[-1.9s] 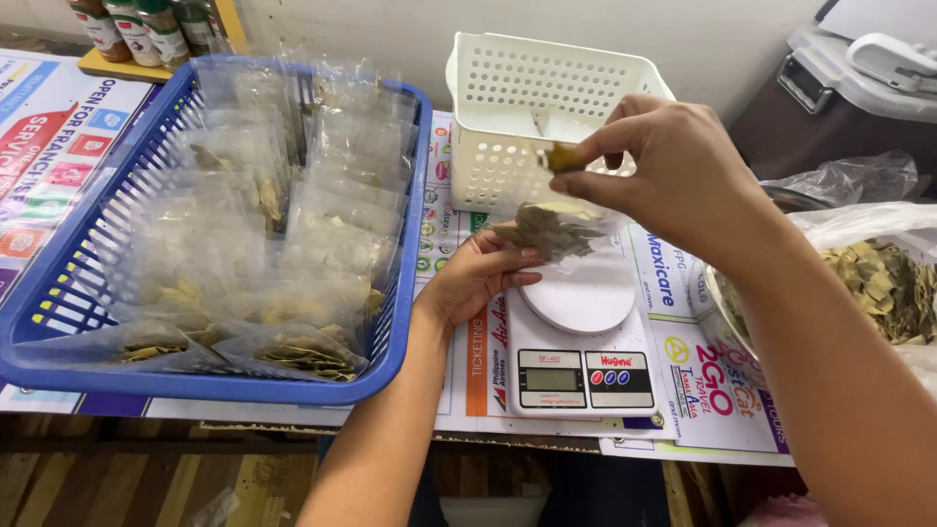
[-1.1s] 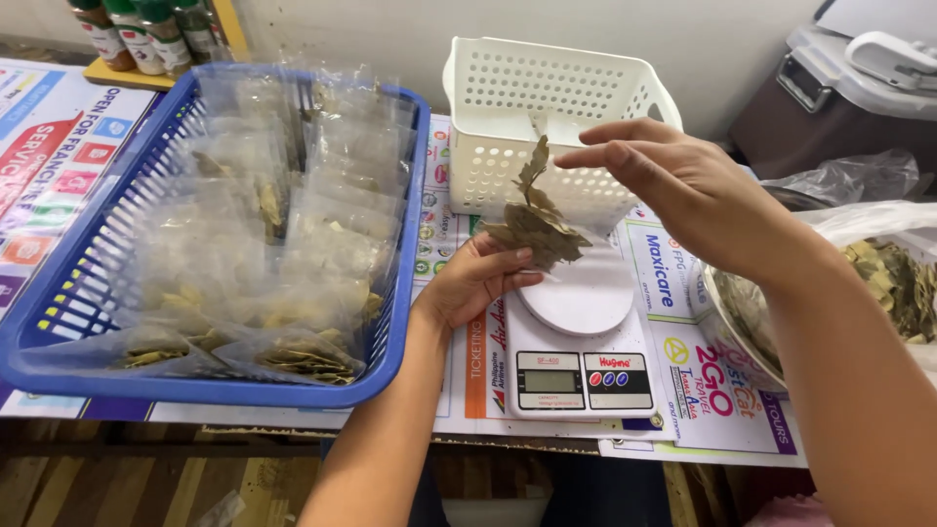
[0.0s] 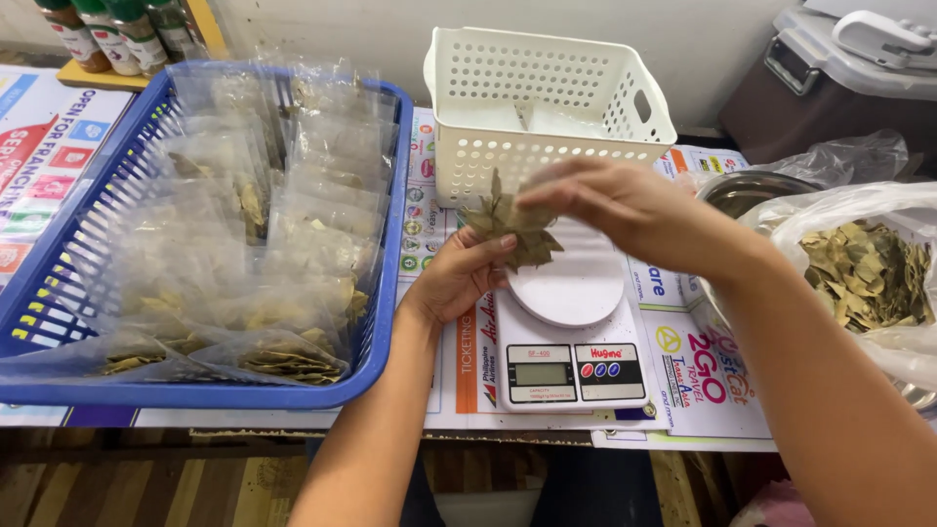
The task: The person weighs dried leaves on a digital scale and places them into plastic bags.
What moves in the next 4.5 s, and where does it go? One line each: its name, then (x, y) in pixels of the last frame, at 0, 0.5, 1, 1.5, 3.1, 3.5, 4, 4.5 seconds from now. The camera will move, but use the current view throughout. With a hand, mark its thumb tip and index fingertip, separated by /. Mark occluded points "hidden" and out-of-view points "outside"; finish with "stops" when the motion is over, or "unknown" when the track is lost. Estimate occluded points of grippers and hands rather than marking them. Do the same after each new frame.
clear plastic bag of dried leaves: (515, 228) (512, 229) (522, 229) (511, 218) (258, 230) (240, 241) (336, 221) (273, 244)
left hand: (513, 244)/(533, 228) (512, 239)/(526, 221) (506, 230)/(518, 221) (490, 220)/(494, 220) (435, 186)/(502, 196) stops
right hand: (551, 196)/(513, 213) (552, 234)/(529, 209) (576, 220)/(554, 163) (555, 223)/(565, 137) (310, 225)/(289, 248) (289, 245)/(272, 251) (348, 202)/(366, 253) (292, 239)/(351, 274)

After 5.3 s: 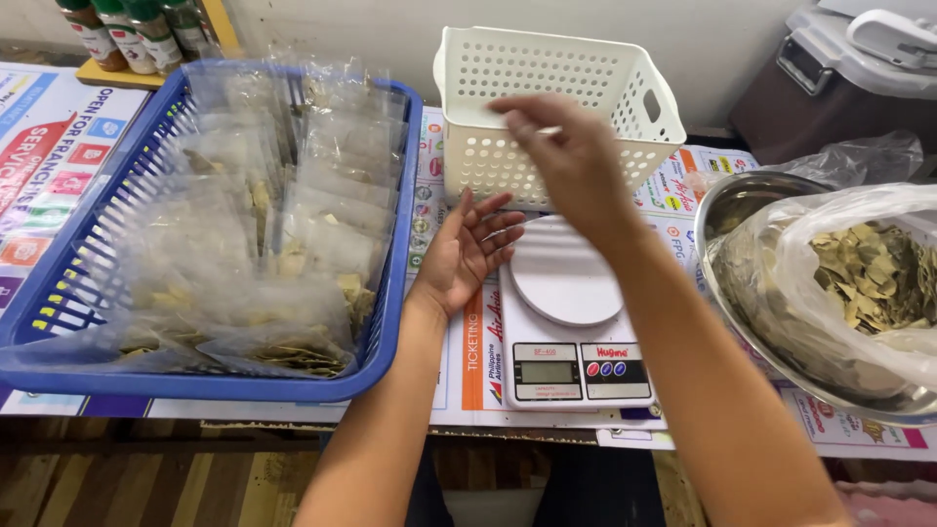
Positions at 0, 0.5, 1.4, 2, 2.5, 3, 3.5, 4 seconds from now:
small clear plastic bag: hidden hidden (631, 160) (547, 232) (560, 248) (565, 257) (577, 255) (564, 252)
left hand: (463, 191)/(507, 197) (472, 197)/(507, 200) (482, 202)/(526, 191) (517, 235)/(509, 226) (573, 278)/(531, 174) (576, 301)/(560, 198) (579, 293)/(557, 203) (571, 284)/(531, 188)
right hand: (506, 122)/(488, 107) (562, 108)/(598, 159) (638, 176)/(657, 177) (581, 265)/(584, 241) (575, 278)/(570, 239) (575, 314)/(575, 250) (855, 270)/(848, 241) (840, 271)/(829, 238)

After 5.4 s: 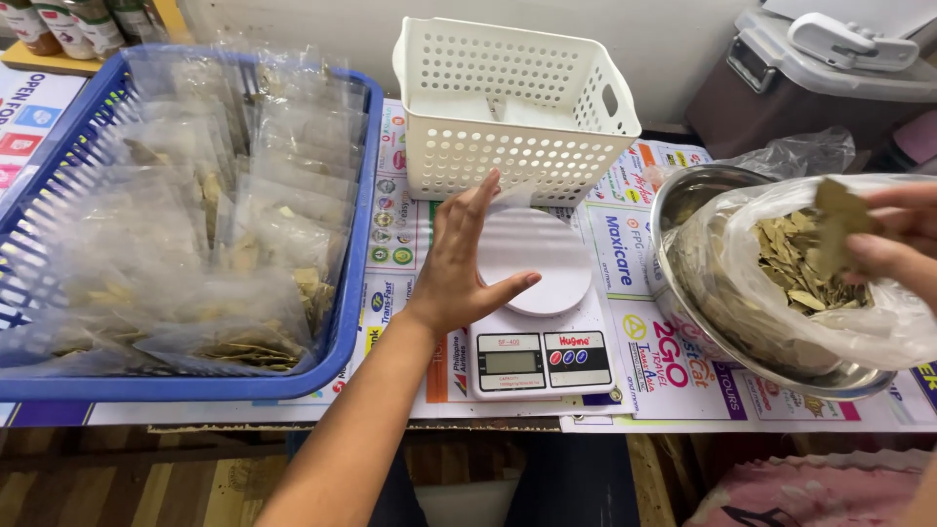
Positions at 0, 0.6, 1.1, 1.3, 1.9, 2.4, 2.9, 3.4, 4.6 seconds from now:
small bunch of dried bay leaves: (839, 227) (591, 241) (603, 288) (601, 286) (608, 240) (603, 221) (605, 220) (590, 221) (569, 215)
left hand: (536, 277)/(496, 179) (533, 277)/(497, 180) (535, 279)/(502, 182) (537, 282)/(504, 184) (537, 284)/(506, 184) (537, 286)/(510, 187) (536, 287)/(512, 188) (540, 291)/(521, 194) (545, 298)/(522, 190)
right hand: (848, 243)/(848, 205) (605, 252)/(593, 224) (617, 292)/(592, 274) (614, 286)/(591, 272) (622, 243)/(604, 225) (613, 221)/(595, 207) (616, 220)/(595, 210) (605, 218)/(584, 208) (569, 221)/(562, 197)

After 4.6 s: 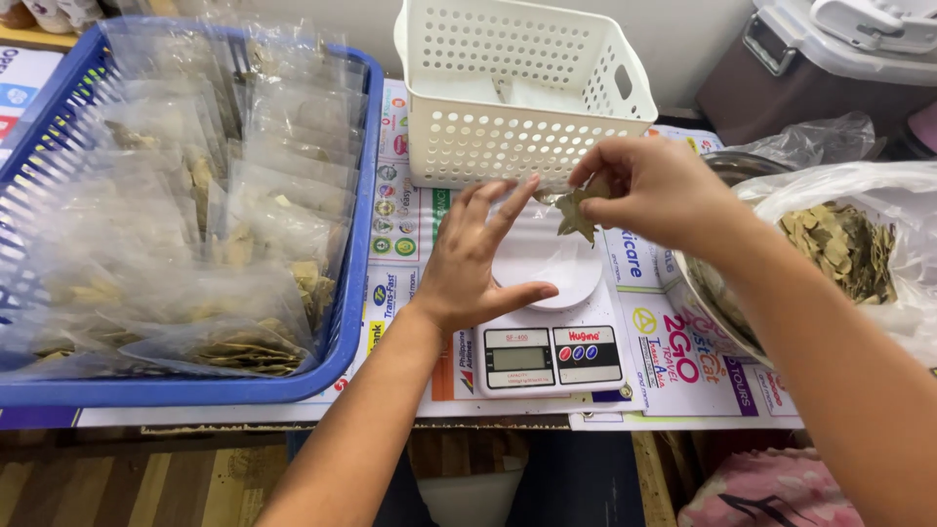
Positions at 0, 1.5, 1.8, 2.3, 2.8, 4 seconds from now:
small bunch of dried bay leaves: (583, 205) (609, 181) (591, 198) (526, 225) (512, 211) (511, 240)
left hand: (558, 293)/(534, 180) (521, 224)/(515, 223) (520, 224)/(513, 219) (510, 215)/(515, 207) (473, 202)/(485, 199) (564, 280)/(494, 161)
right hand: (583, 212)/(575, 187) (614, 199)/(622, 172) (593, 210)/(608, 193) (538, 235)/(541, 211) (555, 223)/(561, 209) (592, 234)/(550, 215)

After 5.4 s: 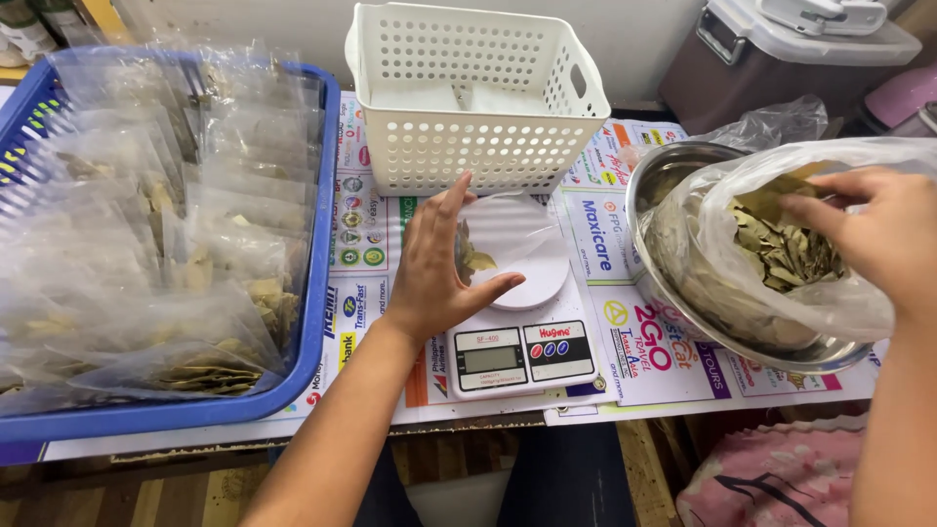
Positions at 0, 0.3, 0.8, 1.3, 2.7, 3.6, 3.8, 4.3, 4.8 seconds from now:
small clear plastic bag: (501, 243) (502, 245) (499, 246) (502, 247) (487, 236) (461, 232) (493, 215) (501, 231) (499, 237)
second bunch of dried bay leaves: (779, 193) (771, 216) (770, 209) (730, 190) (467, 237) hidden hidden hidden hidden
pinch of dried bay leaves: hidden hidden hidden hidden (797, 214) (452, 228) hidden hidden hidden
left hand: (519, 281)/(464, 180) (519, 282)/(466, 181) (517, 280)/(466, 180) (523, 286)/(472, 182) (504, 266)/(432, 173) (506, 263)/(418, 165) (483, 242)/(423, 162) (471, 232)/(470, 248) (486, 241)/(470, 251)
right hand: (782, 201)/(806, 187) (797, 208)/(806, 200) (761, 223)/(786, 207) (696, 205)/(707, 181) (806, 217)/(819, 202) (485, 241)/(497, 212) (548, 191)/(544, 181) (508, 227)/(517, 188) (506, 233)/(507, 216)

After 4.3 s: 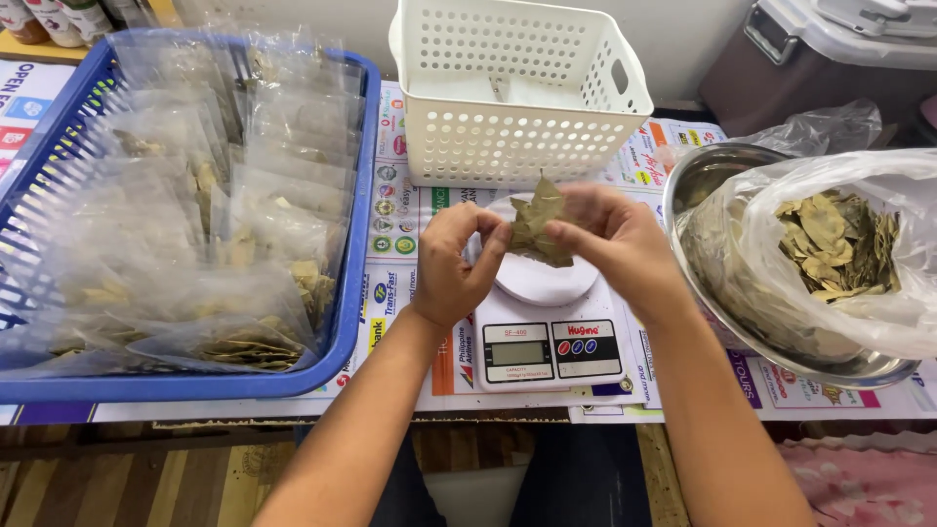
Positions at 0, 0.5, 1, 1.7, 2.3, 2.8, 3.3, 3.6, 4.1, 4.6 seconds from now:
small clear plastic bag: (537, 227) (534, 233) (521, 232) (165, 18) (215, 80) (234, 76) (171, 131) hidden hidden hidden
left hand: (507, 226)/(504, 242) (522, 236)/(505, 245) (519, 232)/(508, 230) (135, 28)/outside (177, 101)/(192, 83) (186, 100)/(199, 99) (98, 110)/(102, 117) (175, 89)/(183, 34) (375, 41)/outside (498, 109)/(485, 112)
right hand: (545, 223)/(556, 183) (542, 229)/(543, 212) (628, 238)/(608, 244) (631, 243)/(609, 262) (619, 245)/(606, 260) (616, 246)/(606, 260) stops

